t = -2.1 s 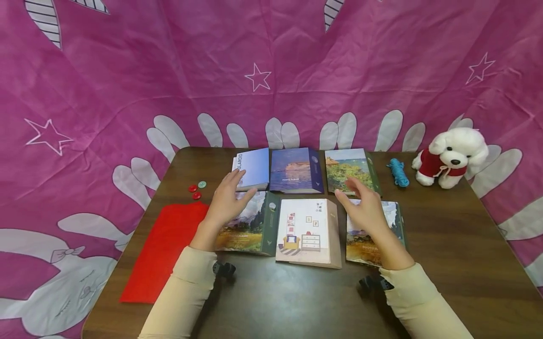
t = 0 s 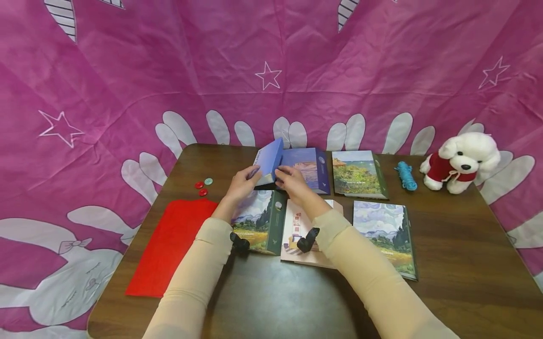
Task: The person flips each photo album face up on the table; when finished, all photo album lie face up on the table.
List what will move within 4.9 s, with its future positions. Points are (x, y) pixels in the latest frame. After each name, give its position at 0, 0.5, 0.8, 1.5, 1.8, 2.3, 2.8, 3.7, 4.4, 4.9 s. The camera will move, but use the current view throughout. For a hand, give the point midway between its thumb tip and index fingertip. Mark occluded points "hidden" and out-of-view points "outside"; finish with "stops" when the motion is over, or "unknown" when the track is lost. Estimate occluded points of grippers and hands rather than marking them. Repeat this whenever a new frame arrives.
light blue Polaroid photo album: (268, 163) (262, 159) (259, 162) (260, 170) stops
purple seascape photo album: (304, 170) (304, 170) (304, 170) (304, 170) (304, 170) (304, 170) (304, 170) (311, 170) (320, 166) (326, 164)
left hand: (258, 168) (250, 159) (240, 161) (245, 157) (261, 156) (282, 163) (289, 167) (298, 169) (311, 168) (316, 165)
right hand: (274, 167) (266, 165) (260, 174) (281, 169) (298, 163) (320, 163) (322, 171) (325, 170) (338, 160) (334, 157)

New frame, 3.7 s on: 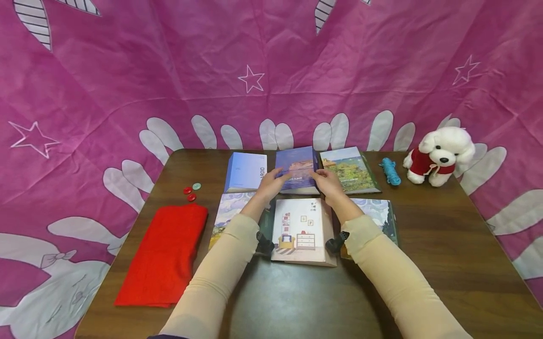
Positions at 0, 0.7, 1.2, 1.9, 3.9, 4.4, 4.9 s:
purple seascape photo album: (298, 169) (306, 166) (311, 163) (292, 165) (293, 174) stops
left hand: (285, 170) (298, 168) (302, 165) (283, 161) (330, 175) (332, 175) (339, 175)
right hand: (311, 170) (323, 159) (320, 156) (302, 174) (363, 166) (364, 167) unknown

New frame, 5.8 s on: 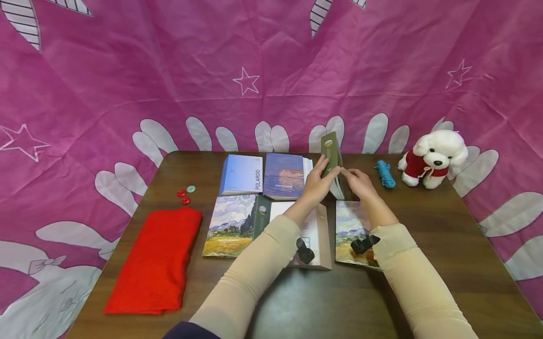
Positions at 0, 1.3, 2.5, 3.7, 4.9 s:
olive green garden painting photo album: (333, 165) (342, 177) stops
dark green wheat field photo album: (237, 226) (237, 226) (237, 226) (239, 225) (259, 217)
left hand: (331, 162) (321, 175) (267, 209) (228, 218) (247, 214)
right hand: (343, 167) (352, 169) (288, 204) (255, 216) (269, 204)

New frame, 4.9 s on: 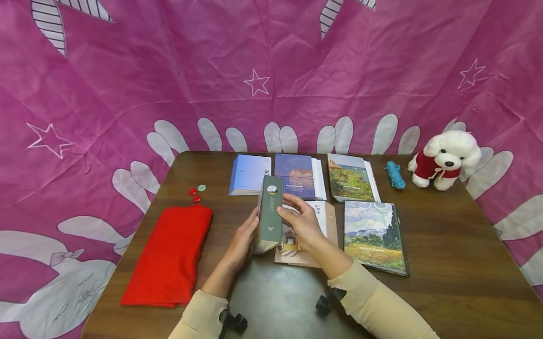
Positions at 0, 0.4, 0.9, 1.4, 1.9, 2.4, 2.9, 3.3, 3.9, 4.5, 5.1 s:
dark green wheat field photo album: (268, 216) (262, 214) (252, 214) (246, 217) (249, 223) stops
pale pink room illustration photo album: (307, 234) (307, 234) (307, 234) (307, 234) (307, 234) (307, 234) (307, 234) (307, 234) (309, 234) (309, 235) (318, 231)
left hand: (256, 213) (251, 209) (238, 205) (224, 208) (228, 212) (225, 207) (241, 203) (276, 213) (286, 221) (288, 223) (302, 223)
right hand: (278, 203) (271, 201) (266, 205) (262, 211) (261, 214) (266, 213) (294, 203) (315, 206) (330, 210) (330, 218) (342, 214)

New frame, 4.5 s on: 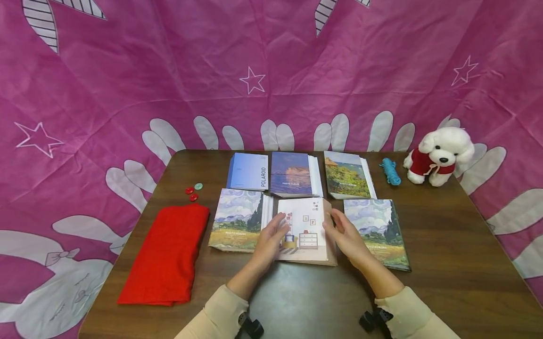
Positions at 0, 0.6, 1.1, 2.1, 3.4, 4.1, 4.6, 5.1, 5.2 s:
pale pink room illustration photo album: (305, 232) (314, 228) (325, 224) (309, 219) (310, 225) stops
left hand: (285, 220) (299, 220) (311, 221) (301, 206) (288, 212) (298, 200) (345, 220) (360, 233) (361, 234)
right hand: (327, 215) (338, 211) (341, 203) (318, 203) (321, 210) (336, 206) (368, 204) (393, 217) (395, 218)

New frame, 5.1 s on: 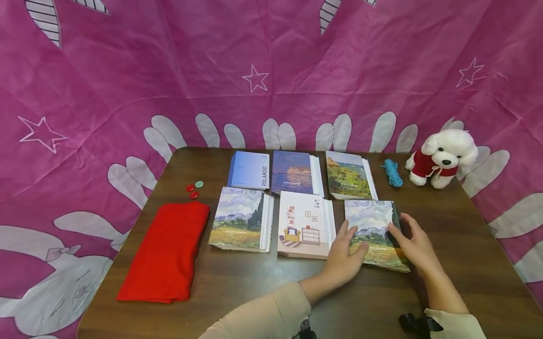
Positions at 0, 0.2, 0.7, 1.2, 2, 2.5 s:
dark green wheat field photo album: (377, 234) (377, 235) (384, 237) (391, 228) (369, 224) hidden
left hand: (361, 235) (362, 236) (370, 238) (380, 237) (363, 225) unknown
right hand: (394, 219) (396, 220) (407, 218) (416, 212) (375, 216) unknown

